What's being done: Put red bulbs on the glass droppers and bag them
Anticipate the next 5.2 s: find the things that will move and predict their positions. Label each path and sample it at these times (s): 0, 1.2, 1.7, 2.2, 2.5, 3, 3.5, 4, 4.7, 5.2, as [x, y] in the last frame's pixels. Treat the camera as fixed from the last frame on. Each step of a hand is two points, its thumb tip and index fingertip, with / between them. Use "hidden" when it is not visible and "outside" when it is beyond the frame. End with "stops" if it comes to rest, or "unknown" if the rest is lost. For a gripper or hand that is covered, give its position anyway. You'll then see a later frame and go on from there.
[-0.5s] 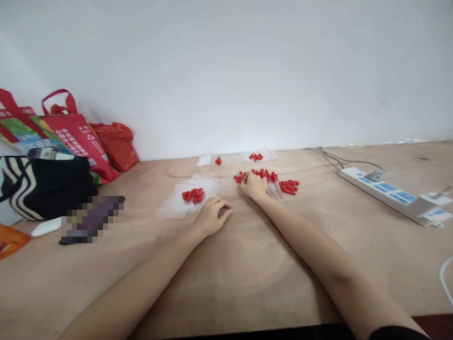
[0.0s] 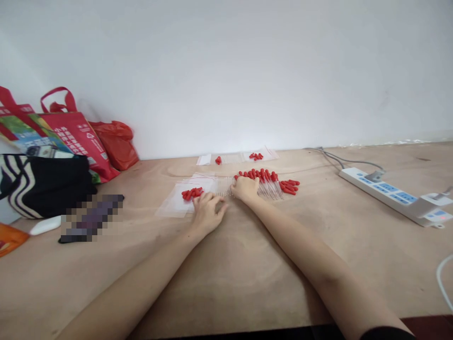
red rubber bulb: hidden [231, 211] [234, 207] [236, 214] [235, 215] [236, 215] [250, 177] hidden hidden hidden
glass dropper tube: hidden [255, 200] [248, 208] [247, 214] [247, 215] [245, 215] [254, 185] hidden hidden hidden
red rubber bulb: hidden hidden hidden hidden hidden hidden hidden hidden [195, 193] [229, 211]
left hand: [224, 203]/[222, 203] [231, 214]/[230, 208] [235, 210]/[237, 210] [239, 215]/[240, 218] [241, 216]/[240, 219] [241, 216]/[239, 218] [230, 211]/[230, 208] [229, 210]/[228, 208] [202, 194]/[198, 197] [232, 212]/[234, 210]
right hand: [234, 184]/[238, 187] [262, 206]/[257, 205] [254, 211]/[252, 212] [254, 214]/[251, 216] [253, 214]/[251, 218] [247, 216]/[246, 222] [255, 183]/[251, 182] [245, 179]/[247, 179] [237, 185]/[238, 187] [265, 204]/[254, 199]

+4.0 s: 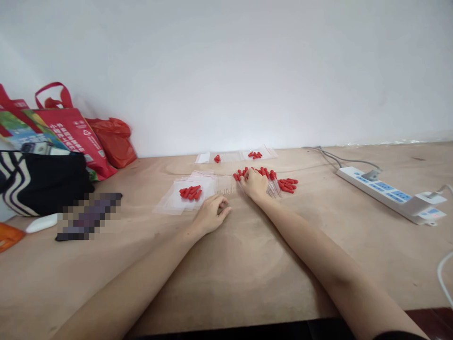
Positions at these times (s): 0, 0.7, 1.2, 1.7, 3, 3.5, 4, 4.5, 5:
red rubber bulb: hidden [194, 192] [227, 209] [232, 204] [234, 214] [236, 218] [261, 177] hidden hidden
glass dropper tube: hidden hidden [254, 197] [247, 205] [247, 214] [246, 218] [266, 184] hidden hidden
left hand: [228, 208]/[227, 207] [200, 193]/[196, 196] [230, 210]/[232, 209] [233, 207]/[236, 208] [239, 216]/[239, 218] [242, 219]/[240, 220] [231, 211]/[231, 202] [232, 212]/[232, 210] [194, 194]/[190, 195]
right hand: [243, 178]/[245, 178] [236, 183]/[237, 185] [264, 203]/[252, 197] [255, 208]/[251, 210] [255, 213]/[250, 215] [250, 216]/[249, 221] [261, 185]/[261, 190] [249, 178]/[251, 178] [229, 182]/[232, 186]

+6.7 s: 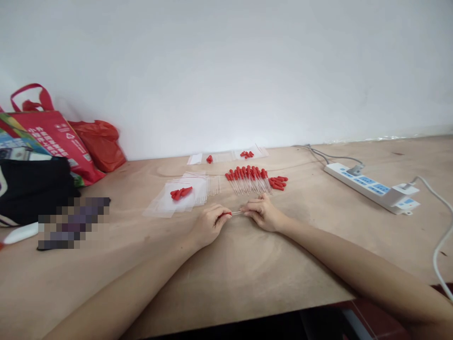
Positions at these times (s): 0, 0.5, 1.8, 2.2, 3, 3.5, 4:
red rubber bulb: [227, 213] [228, 217] [246, 170] hidden hidden hidden hidden
glass dropper tube: [239, 213] [239, 216] [248, 179] hidden hidden hidden hidden
red rubber bulb: hidden hidden hidden hidden [181, 194] [186, 191] [221, 203]
left hand: [229, 215]/[231, 218] [232, 219]/[232, 221] [221, 210]/[222, 205] [221, 210]/[222, 207] [186, 194]/[184, 194] [191, 193]/[189, 194] [219, 205]/[225, 203]
right hand: [244, 213]/[240, 214] [244, 214]/[241, 218] [249, 177]/[248, 177] [252, 177]/[254, 176] [221, 183]/[224, 187] [227, 186]/[229, 188] [252, 203]/[241, 201]

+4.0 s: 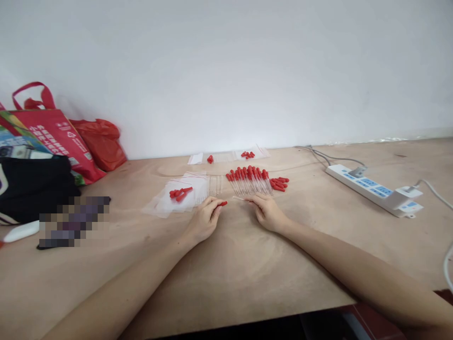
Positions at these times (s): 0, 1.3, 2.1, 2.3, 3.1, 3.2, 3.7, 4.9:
red rubber bulb: [222, 204] [225, 219] [238, 180] [241, 174] hidden hidden hidden hidden
glass dropper tube: [242, 198] [237, 217] [244, 186] hidden hidden hidden hidden hidden
red rubber bulb: hidden hidden hidden hidden [186, 193] [186, 193] [185, 186] [226, 215]
glass dropper tube: hidden hidden hidden hidden hidden hidden [217, 186] [237, 213]
left hand: [220, 206]/[226, 204] [231, 218]/[229, 220] [194, 193]/[193, 187] [186, 193]/[183, 190] [187, 194]/[189, 193] [187, 194]/[189, 194] [186, 189]/[189, 185] [228, 215]/[229, 218]
right hand: [253, 204]/[242, 201] [244, 216]/[239, 218] [242, 185]/[240, 187] [239, 178]/[240, 177] [220, 183]/[222, 185] [220, 184]/[222, 186] [219, 183]/[222, 185] [243, 214]/[237, 215]

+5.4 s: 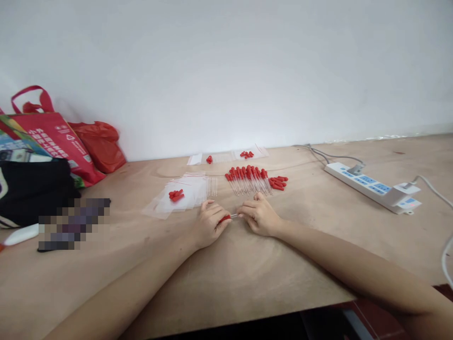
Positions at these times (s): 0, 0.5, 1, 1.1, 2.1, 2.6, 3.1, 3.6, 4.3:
red rubber bulb: [226, 217] [223, 211] [225, 177] [224, 176] [217, 178] stops
glass dropper tube: [236, 215] [231, 211] [229, 185] [227, 184] [223, 186] stops
red rubber bulb: hidden hidden hidden hidden [185, 192] [218, 207] [220, 208] [225, 216] [223, 219]
glass dropper tube: hidden hidden hidden hidden hidden [238, 198] [232, 208] [234, 213] [233, 218]
left hand: [229, 219]/[230, 222] [226, 212]/[227, 215] [181, 193]/[177, 191] [181, 193]/[176, 193] [186, 194]/[187, 193] [219, 210]/[222, 207] [222, 210]/[225, 209] [227, 216]/[228, 220] [228, 220]/[228, 223]
right hand: [242, 215]/[238, 218] [234, 215]/[232, 216] [229, 184]/[230, 181] [227, 183]/[229, 181] [215, 185]/[217, 187] [247, 204]/[239, 200] [242, 213]/[232, 209] [247, 211]/[233, 211] [237, 216]/[235, 221]

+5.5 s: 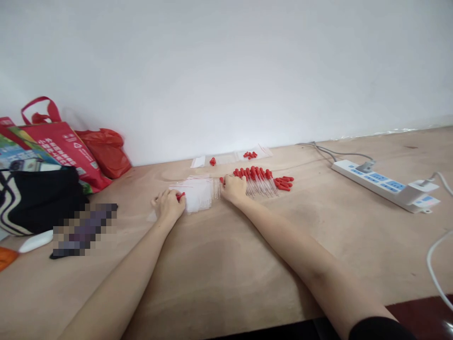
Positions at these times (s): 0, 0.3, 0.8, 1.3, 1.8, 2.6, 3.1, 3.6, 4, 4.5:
red rubber bulb: [179, 196] [180, 195] [185, 192] [230, 211] [229, 214] [234, 224] [230, 185] [229, 177] hidden hidden
glass dropper tube: hidden hidden [224, 185] [246, 207] [241, 213] [244, 221] [239, 191] [232, 185] hidden hidden
red rubber bulb: hidden hidden hidden hidden hidden hidden hidden [179, 198] [178, 195] [189, 192]
left hand: [183, 196]/[181, 197] [184, 195]/[183, 199] [186, 194]/[185, 195] [230, 213]/[232, 214] [232, 214]/[235, 216] [239, 224]/[239, 227] [198, 197]/[196, 192] [185, 197]/[177, 198] [180, 197]/[177, 195] [189, 196]/[193, 191]
right hand: [223, 183]/[226, 184] [218, 187]/[220, 190] [223, 185]/[224, 186] [256, 211]/[248, 210] [252, 214]/[245, 215] [249, 221]/[246, 225] [240, 194]/[238, 195] [230, 179]/[233, 181] [219, 185]/[223, 185] [219, 186]/[221, 188]

